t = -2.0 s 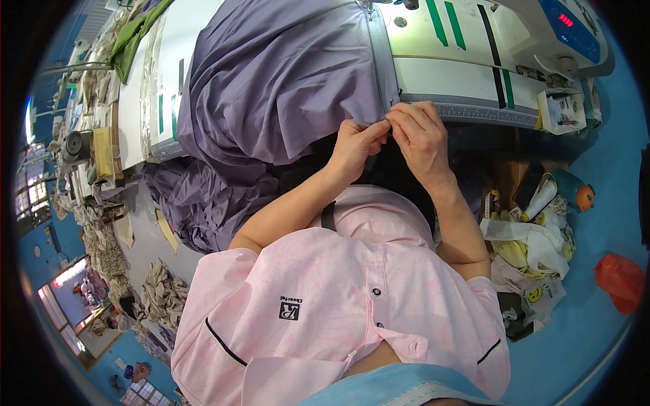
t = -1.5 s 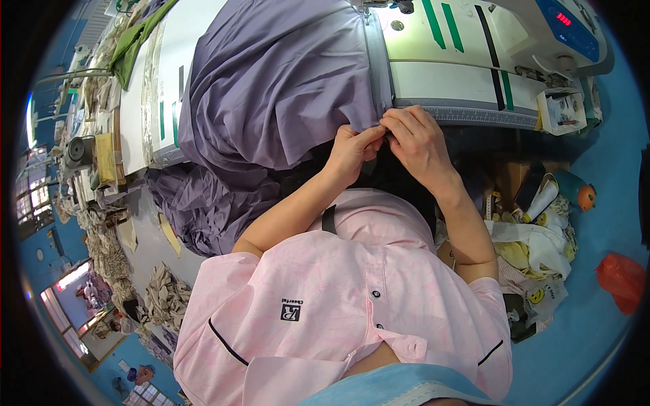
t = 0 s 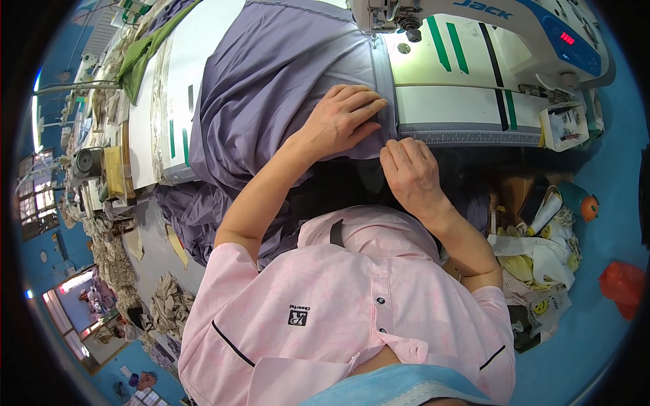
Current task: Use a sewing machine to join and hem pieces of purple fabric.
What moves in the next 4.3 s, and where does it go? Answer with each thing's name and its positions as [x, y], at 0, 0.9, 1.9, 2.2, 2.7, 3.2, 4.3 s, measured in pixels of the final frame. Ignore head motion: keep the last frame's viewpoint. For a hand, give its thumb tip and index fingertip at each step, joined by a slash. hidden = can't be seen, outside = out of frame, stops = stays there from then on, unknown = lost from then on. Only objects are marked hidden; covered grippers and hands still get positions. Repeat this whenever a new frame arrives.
purple fabric piece: [286, 91] [273, 72] [258, 72] [255, 69] [250, 66] [233, 102] [279, 131]
left hand: [374, 126]/[385, 104] [370, 79]/[379, 63] [366, 68]/[377, 57] [362, 61]/[371, 53] [362, 46]/[363, 37] [292, 53]/[295, 50] [264, 38]/[273, 37]
right hand: [390, 158]/[390, 153] [386, 109]/[387, 109] [382, 72]/[379, 62] [380, 68]/[379, 58] [386, 69]/[387, 62] [381, 69]/[381, 64] [372, 127]/[352, 115]

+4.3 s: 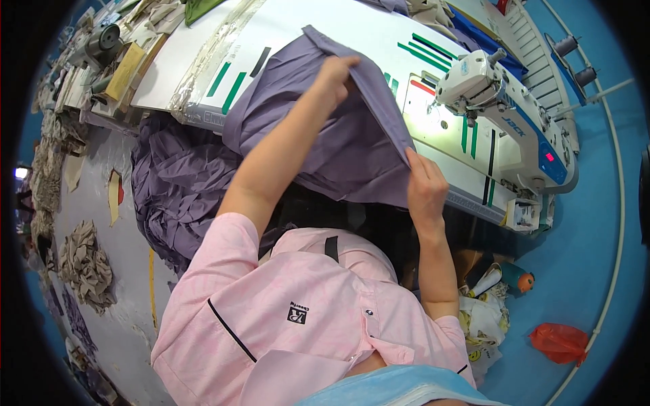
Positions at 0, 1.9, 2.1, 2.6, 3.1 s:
purple fabric piece: [330, 132] [381, 195] [383, 200] [342, 184] [395, 203]
left hand: [358, 57]/[361, 60] [412, 137]/[414, 136] [414, 149]/[417, 146] [414, 190]/[413, 173] [353, 175]/[368, 163]
right hand: [414, 165]/[407, 150] [424, 138]/[432, 135] [420, 148]/[425, 137] [432, 166]/[434, 158] [517, 244]/[514, 247]

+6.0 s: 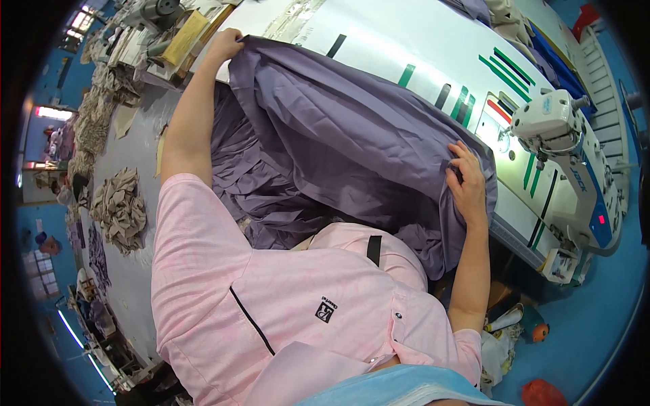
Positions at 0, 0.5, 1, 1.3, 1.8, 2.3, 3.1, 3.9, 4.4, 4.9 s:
purple fabric piece: [355, 142] [348, 164] [413, 202] [412, 211] [415, 218] [422, 216] [422, 219] [425, 228] [396, 205] [394, 221]
left hand: [242, 44]/[239, 40] [428, 88]/[431, 82] [455, 179]/[466, 175] [448, 186]/[471, 179] [447, 194]/[448, 185] [444, 202]/[439, 191] [442, 189]/[462, 196] [431, 189]/[453, 192] [318, 171]/[320, 169] [413, 202]/[423, 189]
right hand: [450, 171]/[453, 165] [420, 221]/[419, 216] [456, 211]/[455, 208] [458, 198]/[460, 194] [452, 210]/[455, 204] [478, 224]/[478, 218] [461, 204]/[471, 203] [464, 206]/[469, 201] [467, 206]/[469, 197] [443, 213]/[443, 205]

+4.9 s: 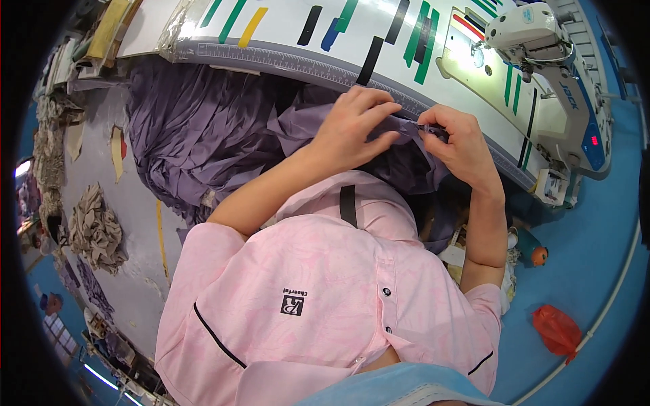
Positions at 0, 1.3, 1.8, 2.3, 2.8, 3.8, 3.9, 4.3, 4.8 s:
purple fabric piece: [371, 152] [366, 126] [363, 117] [372, 105] [376, 107] [370, 106] stops
left hand: [388, 128]/[397, 110] [375, 40]/[371, 38] [438, 5]/[438, 1] [445, 54]/[452, 51] [441, 79]/[444, 75] [442, 72]/[451, 68] [443, 71]/[450, 67] [446, 65]/[451, 62] [448, 66]/[452, 63]
right hand: [426, 135]/[424, 126] [470, 100]/[471, 96] [466, 68]/[473, 68] [453, 93]/[460, 79] [450, 93]/[461, 77] [454, 84]/[462, 70] [454, 83]/[463, 69] [458, 78]/[467, 65] [456, 78]/[466, 64]

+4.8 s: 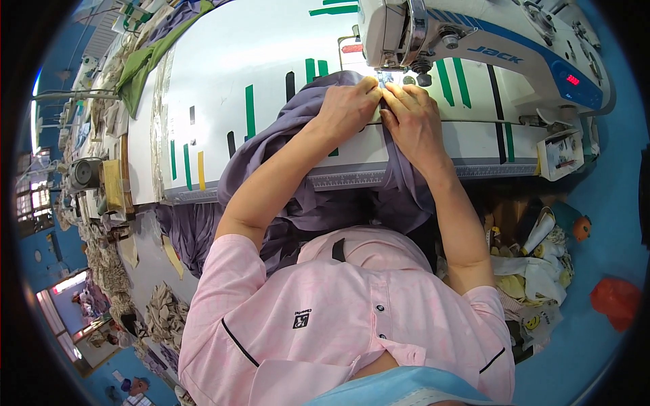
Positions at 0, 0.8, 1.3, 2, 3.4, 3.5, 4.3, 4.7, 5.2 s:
purple fabric piece: [310, 191] [311, 197] [334, 188] [417, 173] [383, 189] [382, 187] [390, 202] [402, 199] [384, 178]
left hand: [373, 102]/[375, 97] [374, 104]/[380, 90] [374, 228]/[382, 215] [483, 162]/[485, 155] [350, 249]/[349, 239] [346, 229]/[346, 218] [334, 218]/[341, 229] [316, 203]/[319, 193] [353, 223]/[356, 214]
right hand: [384, 112]/[385, 90] [396, 116]/[396, 95] [417, 203]/[425, 198] [424, 277]/[430, 277] [362, 205]/[356, 207] [362, 218]/[355, 219] [318, 259]/[327, 261] [307, 176]/[305, 156] [386, 208]/[390, 209]

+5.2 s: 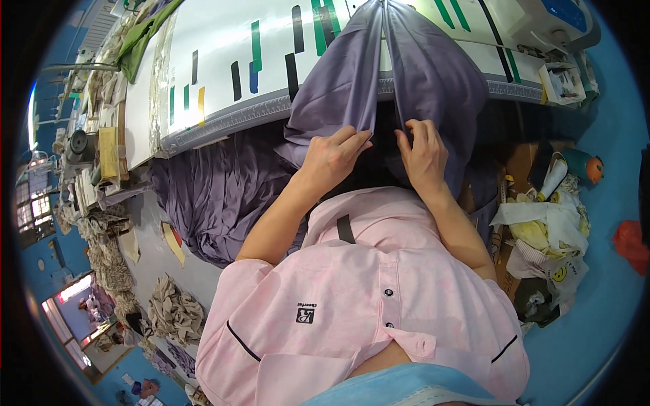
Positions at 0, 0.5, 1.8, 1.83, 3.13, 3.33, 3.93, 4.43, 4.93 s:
purple fabric piece: [396, 96] [401, 100] [408, 102] [408, 102] [409, 84] [412, 88] [404, 85] [403, 82] [393, 80]
left hand: [367, 145]/[369, 133] [366, 146]/[369, 133] [406, 157]/[413, 145] [406, 157]/[413, 145] [411, 139]/[410, 126] [405, 80]/[404, 59] [387, 85]/[389, 47] [385, 88]/[392, 53] [380, 52]/[386, 24]
right hand: [400, 132]/[405, 132] [426, 139]/[427, 134] [420, 159]/[423, 159] [420, 160]/[423, 159] [413, 140]/[411, 132] [407, 141]/[407, 135] [412, 141]/[415, 138] [414, 140]/[416, 137] [412, 101]/[413, 97]

